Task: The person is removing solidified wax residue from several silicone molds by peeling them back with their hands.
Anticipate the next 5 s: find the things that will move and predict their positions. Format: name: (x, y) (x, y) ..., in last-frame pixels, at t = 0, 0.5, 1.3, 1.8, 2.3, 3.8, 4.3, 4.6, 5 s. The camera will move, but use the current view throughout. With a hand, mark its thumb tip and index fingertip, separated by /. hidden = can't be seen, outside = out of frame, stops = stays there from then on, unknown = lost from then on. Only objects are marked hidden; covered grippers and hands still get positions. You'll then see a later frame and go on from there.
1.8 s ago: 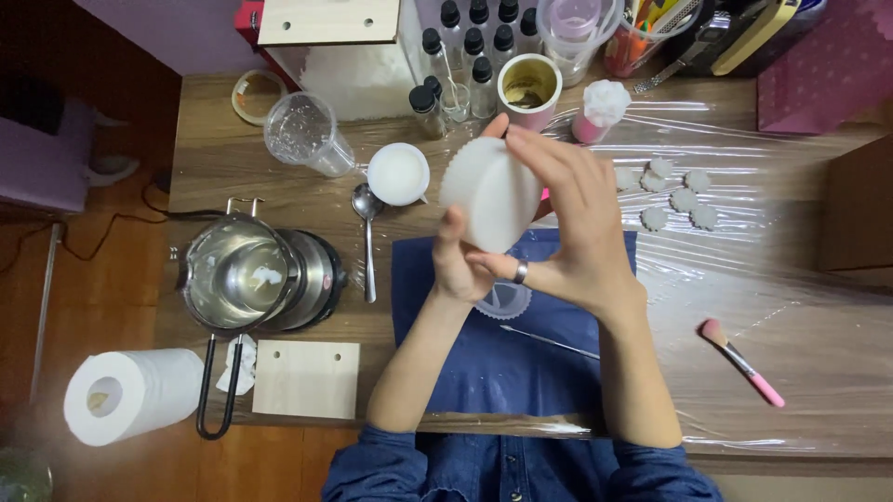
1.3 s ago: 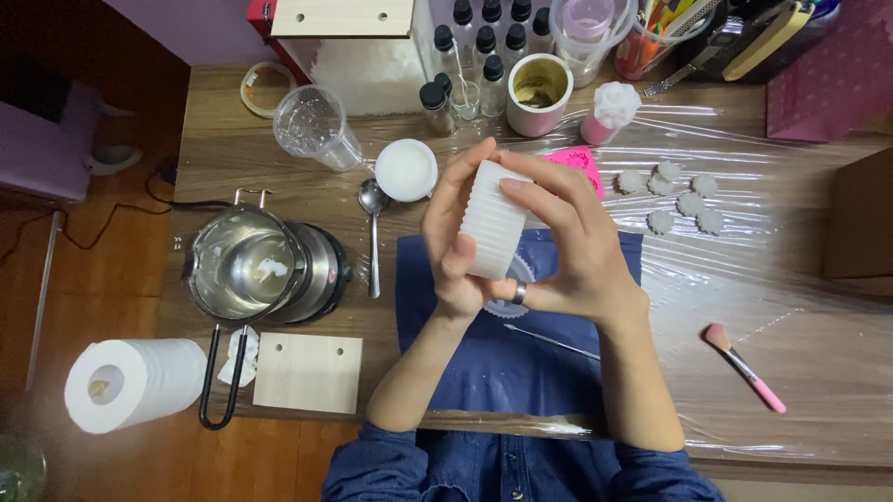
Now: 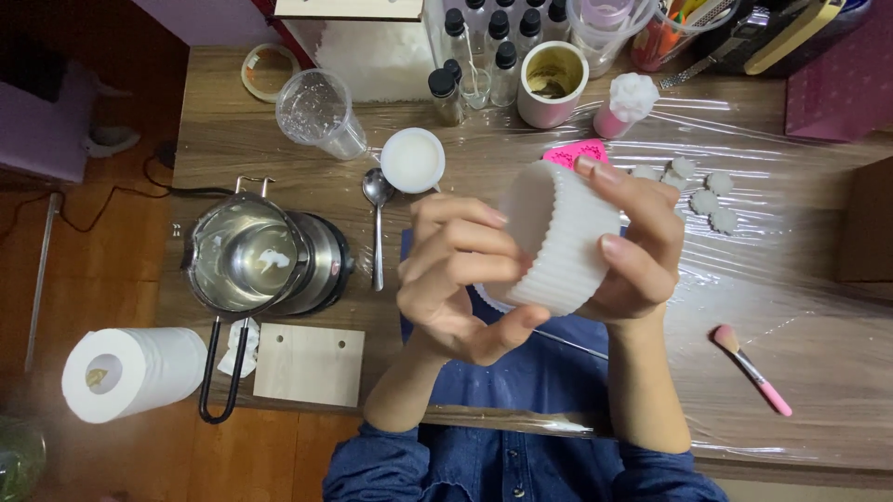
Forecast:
white ribbed wax jar: (551, 238) (570, 240) (534, 222) (537, 238) (560, 245) (571, 267) (576, 268) (578, 255) (564, 239)
left hand: (540, 307)/(519, 273) (564, 325)/(536, 304) (542, 271)/(522, 278) (547, 297)/(510, 310) (558, 311)/(546, 311) (536, 333)/(523, 338) (536, 340)/(526, 337) (539, 332)/(548, 334) (556, 325)/(531, 312)
right hand: (562, 258)/(608, 244) (628, 252)/(629, 196) (535, 277)/(570, 180) (540, 314)/(570, 186) (542, 333)/(593, 187) (538, 365)/(597, 201) (539, 356)/(609, 204) (551, 347)/(621, 198) (548, 299)/(614, 200)

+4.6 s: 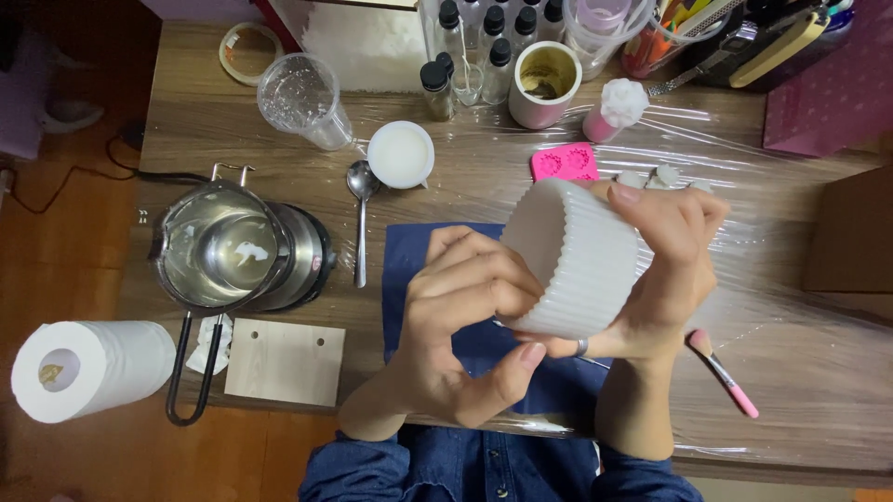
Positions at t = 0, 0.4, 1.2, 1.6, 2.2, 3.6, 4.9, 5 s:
white ribbed wax jar: (571, 259) (559, 243) (565, 259) (556, 261) (517, 230) (490, 177) stops
translucent silicone lid mold: (400, 156) (400, 156) (400, 156) (400, 156) (400, 156) hidden (419, 123) (435, 129)
white ribbed wax lid: (400, 153) (400, 153) (400, 153) (400, 153) (400, 153) hidden (396, 126) (402, 127)
left hand: (538, 340)/(544, 341) (556, 333)/(527, 318) (566, 349)/(531, 329) (547, 331)/(520, 330) (500, 260)/(520, 139) (479, 151)/(455, 100) (453, 132)/(388, 72) (437, 129)/(403, 78)
right hand: (545, 353)/(620, 205) (543, 305)/(614, 207) (557, 367)/(615, 176) (550, 338)/(603, 224) (511, 295)/(591, 210) (570, 236)/(680, 119) (497, 176)/(532, 104) (517, 164)/(542, 97)

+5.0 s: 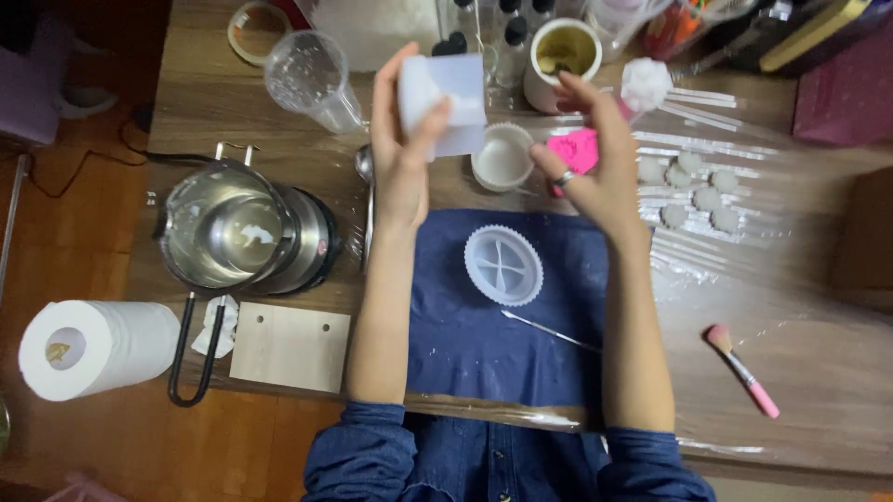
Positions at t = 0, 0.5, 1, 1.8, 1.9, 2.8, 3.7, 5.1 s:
translucent silicone lid mold: (446, 105) (554, 146) (596, 205) (564, 235) (562, 247) (576, 250) (543, 237) (560, 111)
white ribbed wax lid: (412, 102) (510, 152) (588, 238) (561, 254) (559, 264) (571, 273) (539, 272) (576, 114)
left hand: (448, 107)/(413, 52) (481, 141)/(492, 102) (565, 212)/(573, 160) (559, 209)/(550, 196) (551, 213)/(550, 210) (550, 222)/(561, 227) (505, 200)/(499, 94) (526, 163)/(526, 144)
right hand: (531, 146)/(561, 75) (509, 215)/(585, 126) (637, 223)/(633, 109) (621, 201)/(594, 198) (620, 205)/(591, 207) (643, 213)/(603, 227) (620, 231)/(580, 247) (613, 131)/(608, 130)

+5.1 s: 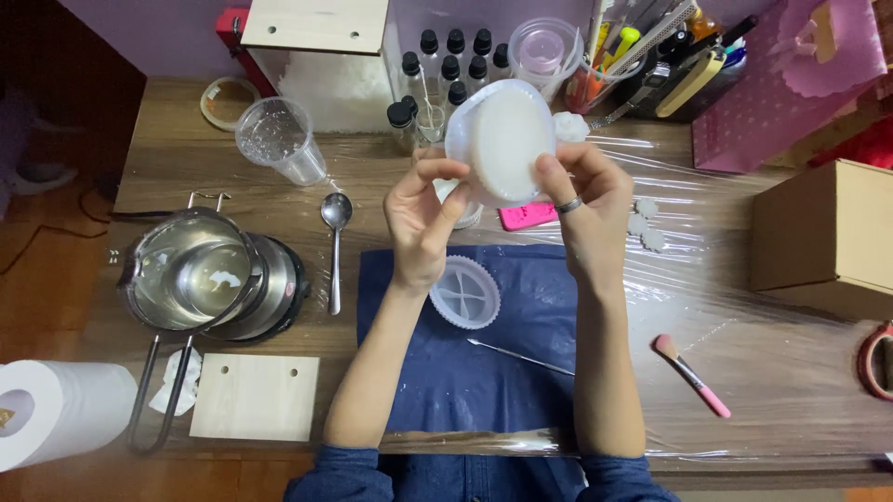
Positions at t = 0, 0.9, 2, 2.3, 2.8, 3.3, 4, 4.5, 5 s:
translucent silicone lid mold: (495, 141) (531, 149) (533, 196) (530, 199) (535, 201) (514, 195) (486, 188) (513, 228) (488, 242)
white ribbed wax lid: (509, 142) (508, 154) (528, 235) (526, 235) (529, 240) (510, 228) (445, 180) (485, 212) (466, 223)
left hand: (471, 184)/(469, 168) (489, 196)/(486, 145) (505, 205)/(505, 192) (498, 201)/(503, 198) (495, 201)/(511, 214) (453, 167)/(457, 121) (439, 190)/(458, 130) (484, 204)/(507, 157) (461, 209)/(499, 176)
right hand: (542, 155)/(540, 157) (581, 152)/(550, 171) (582, 208)/(570, 230) (571, 206)/(567, 232) (569, 218)/(577, 240) (552, 194)/(561, 221) (474, 298)/(530, 160) (479, 275)/(495, 188) (501, 282)/(488, 205)

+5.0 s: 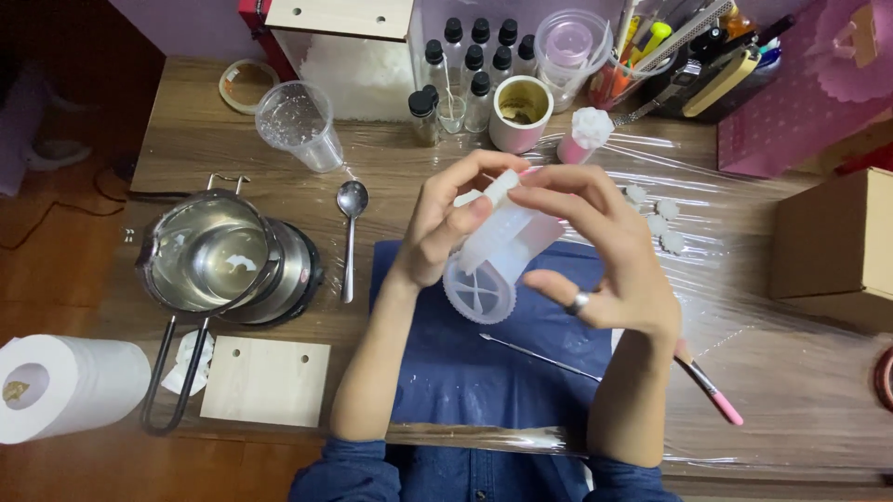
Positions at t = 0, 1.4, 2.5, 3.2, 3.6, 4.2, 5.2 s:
translucent silicone lid mold: (512, 237) (552, 202) (554, 196) (567, 220) (567, 262) (566, 323) (548, 302)
white ribbed wax lid: (490, 218) (560, 151) (543, 147) (566, 148) (577, 182) (602, 241) (564, 215)
left hand: (487, 202)/(525, 170) (549, 236)/(498, 183) (525, 220)/(505, 220) (539, 258)/(532, 245) (528, 280)/(525, 277) (552, 308)/(509, 259) (533, 264)/(499, 231)
right hand: (524, 279)/(514, 199) (554, 239)/(618, 194) (547, 222)/(583, 181) (600, 231)/(604, 194) (561, 279)/(619, 234) (631, 286)/(637, 299) (576, 239)/(585, 266)

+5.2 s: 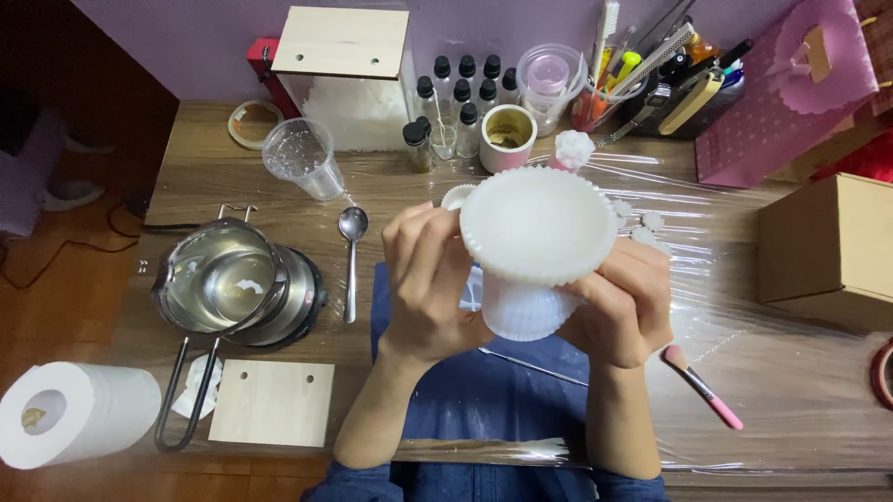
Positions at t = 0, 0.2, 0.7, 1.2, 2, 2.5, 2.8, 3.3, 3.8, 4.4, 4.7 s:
translucent silicone lid mold: (527, 305) (531, 308) (528, 298) (525, 314) (526, 285) (518, 247) (519, 244) (520, 257) (517, 255) (501, 294) (517, 283)
white ribbed wax lid: (537, 226) (538, 225) (531, 218) (534, 236) (535, 210) (524, 188) (526, 186) (523, 200) (527, 191) (547, 260) (572, 281)
left hand: (512, 271)/(481, 243) (517, 278)/(487, 248) (522, 297)/(486, 227) (510, 283)/(481, 252) (495, 252)/(498, 234) (507, 254)/(490, 214) (502, 257)/(482, 218) (499, 271)/(486, 224) (502, 255)/(493, 228) (482, 289)/(473, 250) (483, 274)/(498, 242)
right hand: (549, 246)/(558, 270) (563, 242)/(561, 258) (535, 247)/(562, 266) (548, 252)/(575, 268) (548, 245)/(553, 258) (544, 227)/(554, 233) (523, 252)/(548, 216) (524, 268)/(544, 232) (558, 238)/(542, 237) (583, 355)/(616, 200) (547, 344)/(544, 225)

